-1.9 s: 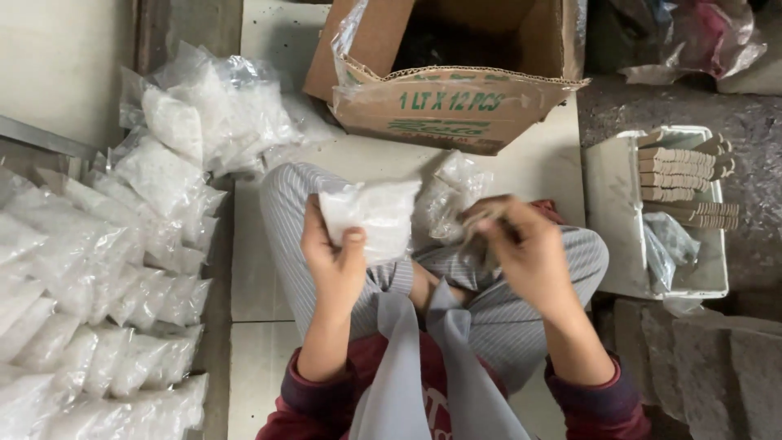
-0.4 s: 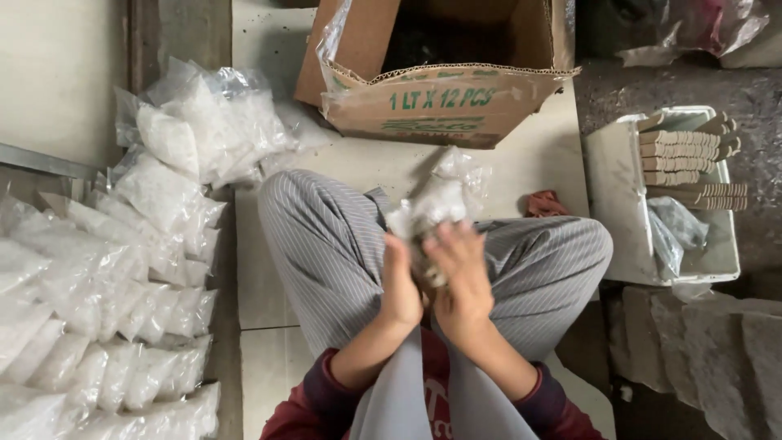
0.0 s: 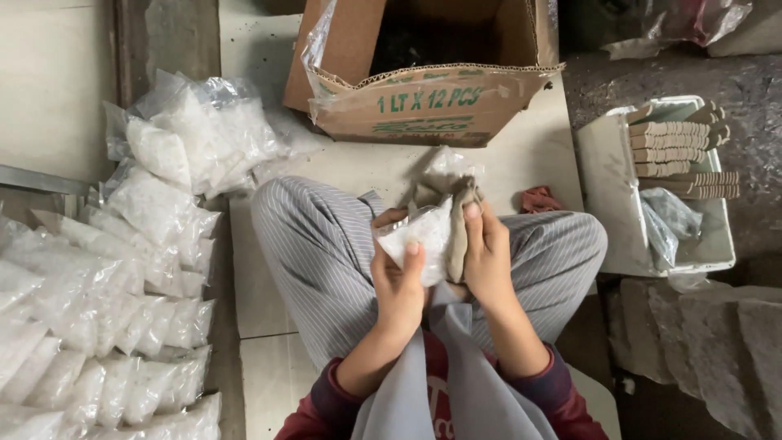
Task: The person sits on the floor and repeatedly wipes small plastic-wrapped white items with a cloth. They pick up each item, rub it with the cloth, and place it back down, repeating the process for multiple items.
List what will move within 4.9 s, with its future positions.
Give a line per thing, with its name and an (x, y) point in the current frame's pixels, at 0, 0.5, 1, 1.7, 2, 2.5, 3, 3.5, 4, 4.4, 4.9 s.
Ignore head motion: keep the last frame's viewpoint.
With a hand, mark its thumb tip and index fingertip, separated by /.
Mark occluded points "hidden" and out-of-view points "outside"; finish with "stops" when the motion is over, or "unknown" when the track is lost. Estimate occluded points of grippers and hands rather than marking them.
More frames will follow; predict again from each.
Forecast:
grey-brown cloth: (459, 226) (476, 232) (422, 240) (446, 219) (466, 225) (555, 209) (474, 240) (491, 268) (471, 260) (461, 258) (462, 260)
plastic packet of white granules: (418, 238) (425, 207) (394, 224) (396, 217) (404, 212) (392, 222) (385, 232) (348, 213) (418, 186) (440, 200) (454, 209)
left hand: (421, 236)/(406, 213) (423, 215)/(378, 196) (372, 214)/(401, 198) (362, 187)/(380, 185) (353, 195)/(391, 181) (397, 254)/(389, 232) (415, 246)/(379, 212) (370, 221)/(328, 204) (430, 192)/(403, 196) (452, 211)/(441, 217) (450, 218)/(444, 215)
right hand: (472, 204)/(451, 199) (476, 235)/(483, 222) (439, 249)/(444, 195) (451, 228)/(445, 202) (455, 230)/(467, 212) (590, 169)/(549, 182) (461, 224)/(475, 229) (504, 219)/(468, 218) (464, 214)/(462, 224) (454, 214)/(455, 226) (458, 227)/(457, 236)

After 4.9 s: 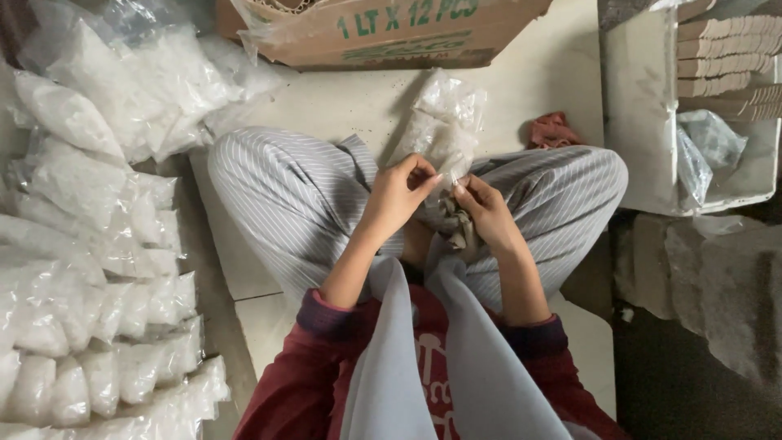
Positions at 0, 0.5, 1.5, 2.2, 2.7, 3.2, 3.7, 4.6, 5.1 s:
grey-brown cloth: (456, 224) (496, 172) (445, 322) (459, 280) (462, 267) (443, 276) (460, 293) (467, 263) (461, 297)
plastic packet of white granules: (446, 165) (454, 167) (396, 284) (391, 305) (397, 286) (388, 286) (399, 295) (405, 298) (407, 269)
left hand: (440, 179)/(433, 175) (453, 178)/(458, 165) (439, 225)/(453, 218) (404, 254)/(397, 275) (401, 241)/(387, 268) (397, 239)/(393, 255) (402, 241)/(408, 256) (422, 263)/(419, 268) (414, 251)/(405, 253)
right hand: (451, 186)/(450, 195) (485, 190)/(504, 143) (446, 375)/(409, 317) (418, 259)/(410, 195) (427, 247)/(445, 213) (401, 252)/(409, 236) (423, 284)/(421, 277) (426, 262)/(433, 218) (412, 286)/(429, 285)

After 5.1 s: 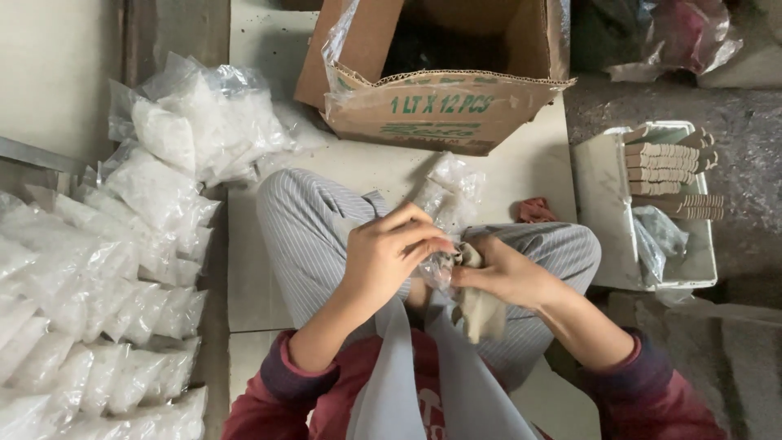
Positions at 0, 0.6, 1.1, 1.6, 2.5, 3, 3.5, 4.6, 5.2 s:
grey-brown cloth: (479, 297) (484, 253) (483, 259) (484, 246) (485, 221) (445, 229) (460, 221) (414, 276) (422, 220)
plastic packet of white granules: (440, 263) (435, 264) (430, 272) (425, 267) (439, 273) (432, 194) (435, 213) (409, 216) (399, 193)
left hand: (453, 239)/(445, 242) (431, 225)/(423, 235) (414, 218)/(453, 221) (439, 247)/(440, 253) (436, 228)/(442, 234) (408, 206)/(403, 219) (403, 213)/(403, 225) (365, 187)/(391, 164) (360, 192)/(416, 178)
right hand: (439, 283)/(451, 287) (457, 251)/(455, 245) (446, 251)/(448, 247) (454, 276)/(450, 278) (482, 284)/(491, 272) (450, 256)/(458, 188) (451, 223)/(460, 200) (403, 302)/(409, 268) (411, 251)/(430, 243)

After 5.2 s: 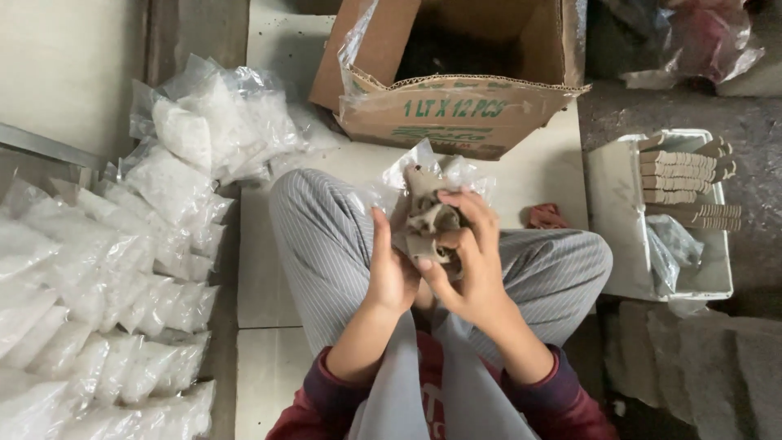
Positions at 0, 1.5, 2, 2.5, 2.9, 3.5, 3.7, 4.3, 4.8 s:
grey-brown cloth: (431, 222) (452, 265) (482, 194) (441, 275) (347, 281) (204, 207) (234, 212) (464, 253) (473, 236)
plastic packet of white granules: (409, 196) (396, 220) (420, 237) (402, 221) (322, 211) (134, 192) stops
left hand: (371, 195)/(426, 182) (328, 203)/(349, 169) (353, 211)/(376, 187) (324, 204)/(349, 169) (273, 231)/(247, 204) (158, 228)/(123, 211) (178, 214)/(150, 199) (450, 212)/(443, 209) (469, 209)/(456, 200)
right hand: (420, 253)/(439, 245) (446, 262)/(460, 237) (497, 208)/(504, 179) (437, 262)/(450, 245) (342, 230)/(346, 214) (181, 218)/(196, 224) (180, 222)/(209, 226) (473, 223)/(488, 222) (489, 214)/(484, 206)

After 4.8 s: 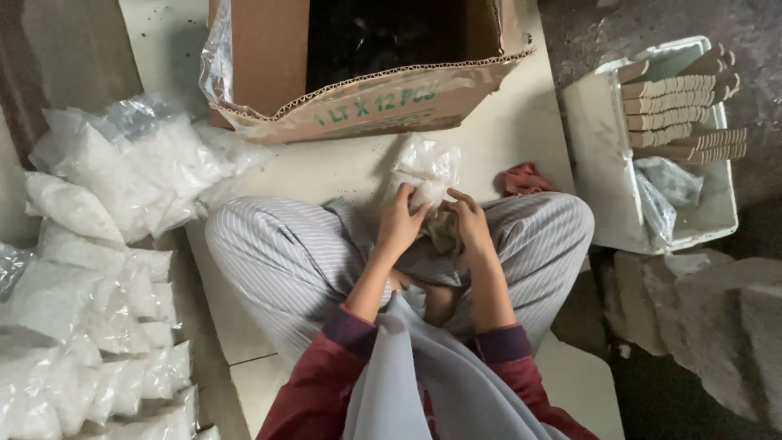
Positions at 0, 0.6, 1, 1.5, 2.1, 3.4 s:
grey-brown cloth: (442, 229) (408, 258) (469, 265) (372, 314) (363, 336) (496, 293)
plastic packet of white granules: (423, 186) (361, 225) (354, 246) (360, 271) (335, 259) (361, 313)
left hand: (429, 204)/(415, 194) (370, 241)/(381, 237) (338, 255)/(331, 227) (364, 296)/(380, 282) (334, 291)/(342, 282) (298, 343)/(314, 265)
right hand: (454, 202)/(450, 190) (380, 301)/(369, 270) (524, 265)/(516, 249) (363, 297)/(329, 288) (358, 351)/(359, 317) (580, 275)/(502, 261)

